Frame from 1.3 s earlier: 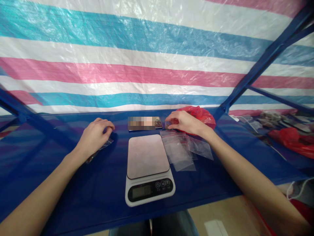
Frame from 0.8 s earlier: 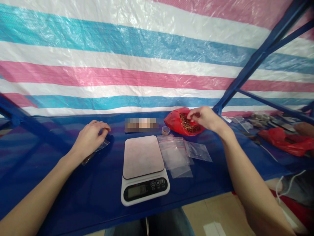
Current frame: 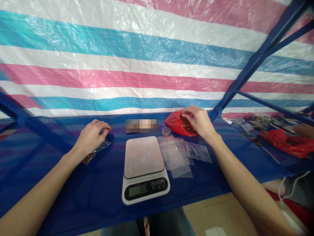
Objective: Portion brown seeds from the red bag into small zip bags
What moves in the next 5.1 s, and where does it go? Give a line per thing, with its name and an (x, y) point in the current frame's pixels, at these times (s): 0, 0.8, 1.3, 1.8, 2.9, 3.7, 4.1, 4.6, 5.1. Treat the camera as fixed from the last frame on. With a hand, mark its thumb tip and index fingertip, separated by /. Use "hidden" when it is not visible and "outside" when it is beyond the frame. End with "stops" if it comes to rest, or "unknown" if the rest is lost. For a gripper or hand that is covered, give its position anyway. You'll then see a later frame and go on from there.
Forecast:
right hand: (184, 114)/(180, 114) (165, 130)/(164, 130) (167, 127)/(164, 129) (189, 118)/(182, 120) (185, 124)/(182, 125) (185, 113)/(180, 113) (167, 128)/(164, 129) (168, 129)/(164, 131) (167, 128)/(160, 126)

